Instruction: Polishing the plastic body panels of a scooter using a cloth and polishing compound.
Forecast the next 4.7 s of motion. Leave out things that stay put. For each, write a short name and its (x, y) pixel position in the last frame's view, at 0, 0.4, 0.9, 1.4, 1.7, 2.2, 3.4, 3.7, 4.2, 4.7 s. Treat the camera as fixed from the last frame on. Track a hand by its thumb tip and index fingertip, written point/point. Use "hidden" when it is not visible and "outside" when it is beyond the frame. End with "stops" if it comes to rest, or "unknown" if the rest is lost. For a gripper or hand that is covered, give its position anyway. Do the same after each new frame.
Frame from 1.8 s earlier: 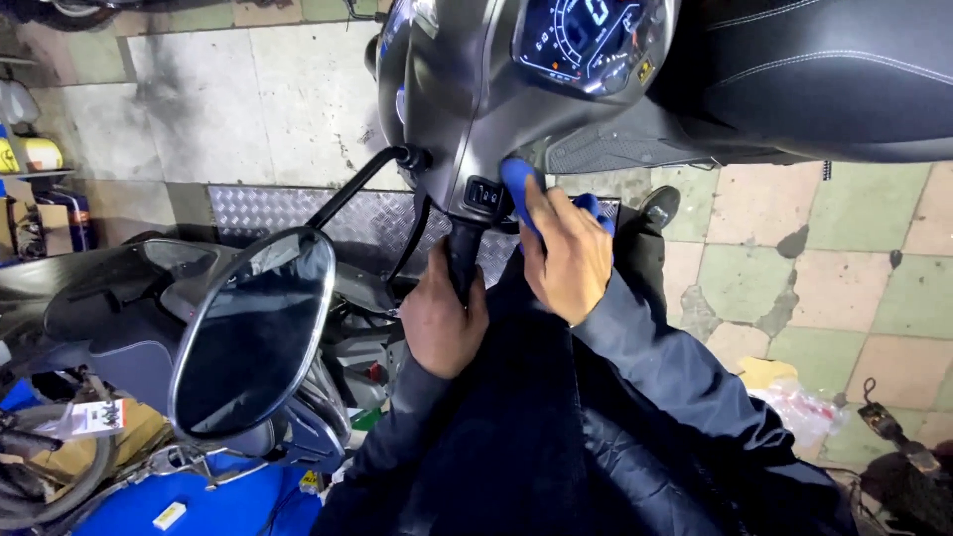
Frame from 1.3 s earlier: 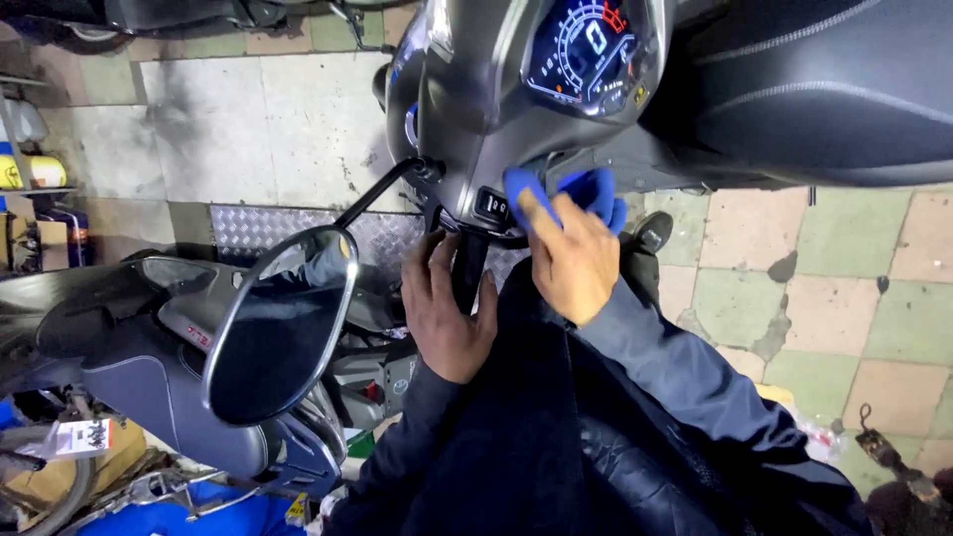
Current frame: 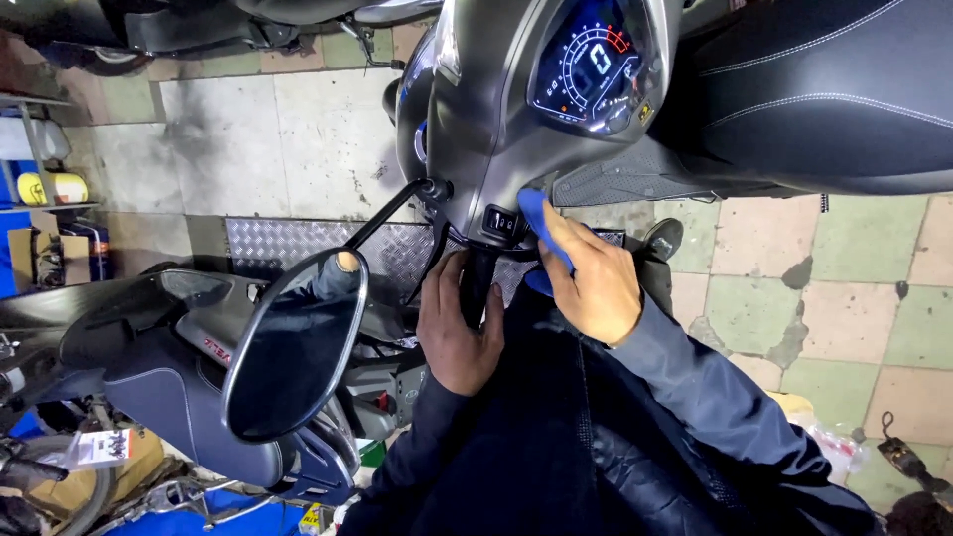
blue microfiber cloth: (539, 223) (560, 231) (562, 227) (557, 230) (558, 207) (626, 174) (548, 241) (544, 252) (541, 361) outside
left hand: (492, 284)/(464, 251) (492, 283)/(463, 251) (491, 282)/(465, 251) (493, 282)/(464, 251) (494, 283)/(464, 251) (493, 283)/(464, 251) (492, 279)/(464, 248) (487, 280)/(459, 250) (416, 400)/(399, 390) outside
right hand: (550, 250)/(540, 204) (553, 254)/(543, 219) (553, 247)/(543, 226) (555, 239)/(556, 211) (565, 223)/(553, 204) (571, 204)/(553, 200) (536, 247)/(544, 204) (542, 250)/(553, 205) (546, 362)/(540, 362) outside

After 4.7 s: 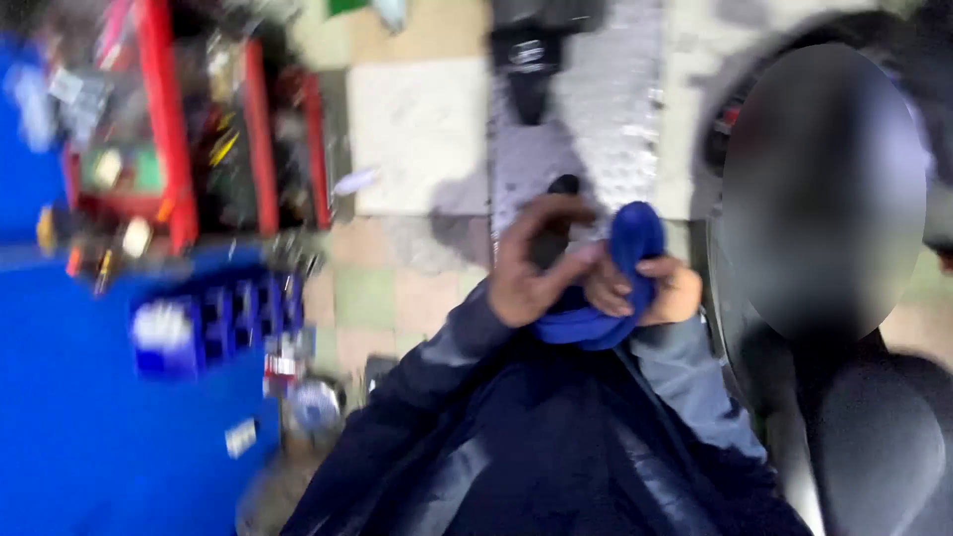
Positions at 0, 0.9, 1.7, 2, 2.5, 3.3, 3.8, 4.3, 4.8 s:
blue microfiber cloth: (618, 275) (175, 181) (132, 174) (191, 179) (434, 265) (808, 343) outside outside outside
round tin of polishing compound: (137, 237) (137, 237) (138, 223) (96, 179) (304, 208) (865, 238) outside outside outside
left hand: (599, 247)/(593, 209) (181, 232)/(148, 252) (162, 240)/(139, 209) (146, 191)/(98, 163) (358, 249)/(325, 167) (823, 296)/(889, 196) outside outside outside
right hand: (642, 271)/(614, 252) (177, 125)/(164, 144) (128, 134)/(129, 149) (199, 141)/(182, 148) (423, 282)/(426, 278) (820, 357)/(802, 332) outside outside outside

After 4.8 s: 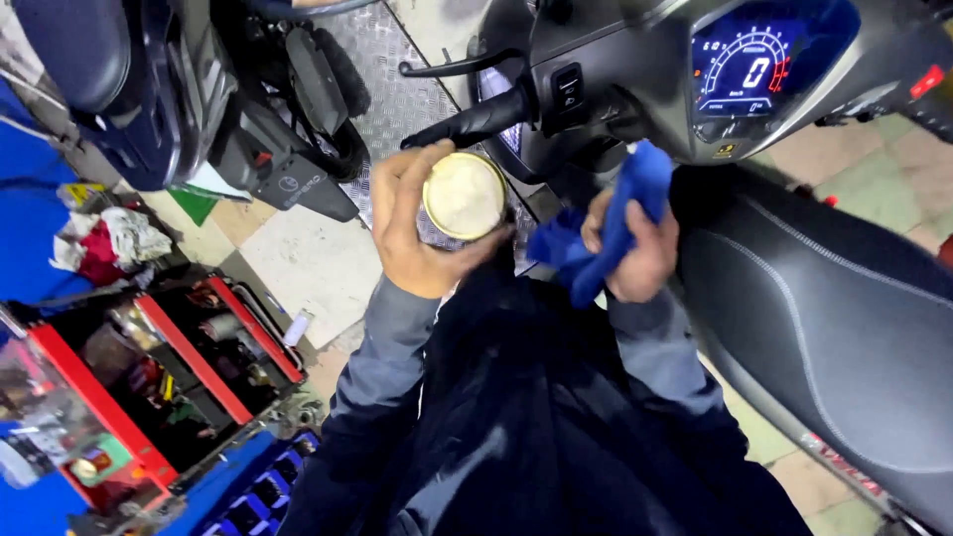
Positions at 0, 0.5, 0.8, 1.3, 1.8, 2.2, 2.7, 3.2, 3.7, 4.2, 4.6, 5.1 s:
blue microfiber cloth: (614, 220) (598, 172) (604, 163) (598, 167) (606, 162) (603, 158) (600, 157) (633, 178) (740, 205) (781, 193) (813, 183) outside
round tin of polishing compound: (463, 197) (489, 137) (490, 138) (492, 137) (492, 133) (491, 132) (489, 133) (505, 127) (676, 211) (676, 253) (662, 247) (673, 245)
left hand: (509, 221)/(442, 146) (528, 174)/(470, 91) (531, 176)/(469, 93) (534, 176)/(473, 95) (534, 167)/(472, 93) (535, 166)/(470, 91) (531, 169)/(469, 91) (542, 164)/(480, 87) (700, 233)/(639, 177) (695, 266)/(635, 222) (687, 262)/(625, 214) (698, 263)/(639, 211)
right hand: (627, 204)/(612, 195) (591, 171)/(578, 174) (581, 173)/(605, 148) (578, 176)/(618, 152) (585, 170)/(604, 160) (586, 168)/(611, 142) (579, 170)/(609, 138) (626, 187)/(625, 180) (759, 194)/(790, 177) (749, 140)/(795, 136) (784, 136)/(885, 151) (813, 139)/outside

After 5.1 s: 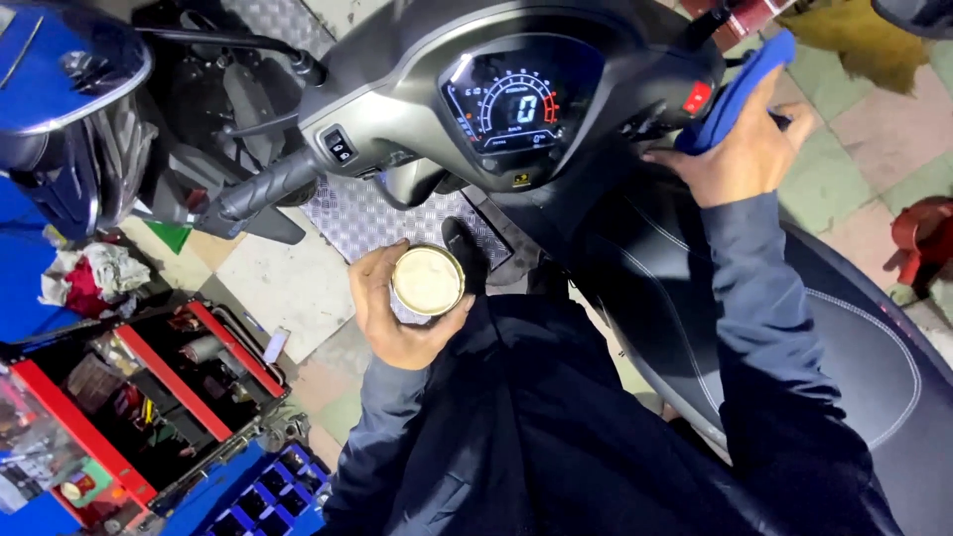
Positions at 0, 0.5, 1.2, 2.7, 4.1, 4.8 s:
blue microfiber cloth: (733, 98) (714, 93) (719, 90) (607, 278) (640, 210) (629, 171)
round tin of polishing compound: (427, 281) (412, 272) (424, 276) (527, 252) (555, 231) (543, 239)
left hand: (472, 293)/(401, 252) (460, 283)/(383, 247) (471, 288)/(391, 252) (566, 276)/(519, 208) (584, 252)/(551, 194) (562, 257)/(546, 215)
right hand: (634, 154)/(781, 47) (655, 135)/(762, 12) (650, 141)/(756, 18) (586, 301)/(582, 284) (675, 203)/(625, 224) (606, 171)/(616, 160)

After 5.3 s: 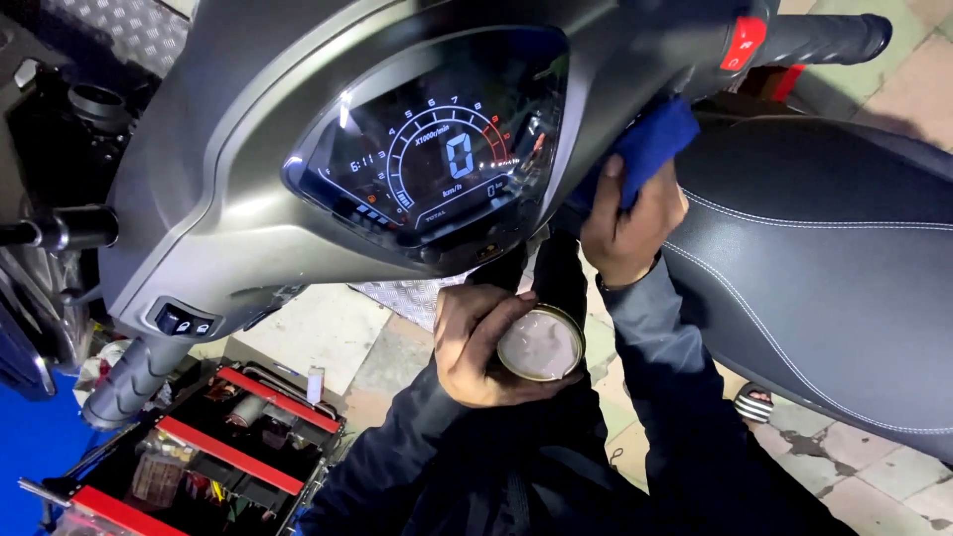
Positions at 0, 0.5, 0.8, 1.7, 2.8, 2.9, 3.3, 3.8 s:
blue microfiber cloth: (643, 149) (637, 169) (644, 183) (658, 344) (642, 155) (647, 158) (634, 155) (611, 167)
round tin of polishing compound: (538, 344) (567, 337) (565, 339) (566, 336) (513, 345) stops
left hand: (575, 369)/(536, 297) (604, 360)/(555, 289) (608, 370)/(555, 287) (603, 361)/(563, 289) (558, 366)/(490, 303) (558, 366)/(490, 304) (553, 369)/(496, 305) (545, 354)/(490, 301)
right hand: (622, 165)/(625, 151) (599, 182)/(615, 177) (613, 202)/(629, 204) (648, 392)/(625, 359) (618, 185)/(648, 138) (619, 180)/(649, 135) (608, 182)/(621, 157) (580, 179)/(604, 160)

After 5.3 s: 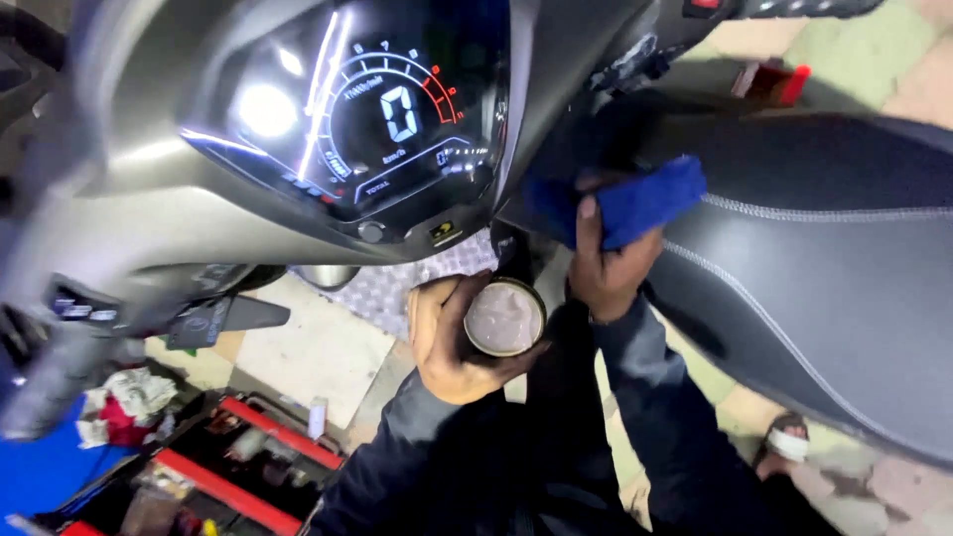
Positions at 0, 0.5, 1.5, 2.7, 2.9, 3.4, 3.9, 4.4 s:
blue microfiber cloth: (633, 205) (591, 146) (646, 181) (667, 139) (656, 153) (652, 148) (637, 150) (660, 132)
round tin of polishing compound: (502, 317) (500, 287) (488, 249) (468, 243) (475, 237) (488, 230) (491, 229) (506, 231)
left hand: (544, 326)/(481, 277) (533, 292)/(476, 261) (516, 258)/(473, 229) (499, 248)/(452, 225) (505, 245)/(459, 219) (518, 238)/(473, 211) (522, 238)/(475, 208) (535, 243)/(493, 207)
right hand: (586, 199)/(601, 193) (575, 155)/(572, 140) (665, 112)/(624, 78) (687, 90)/(664, 39) (662, 99)/(651, 57) (689, 92)/(641, 40) (671, 101)/(619, 47) (694, 86)/(665, 51)

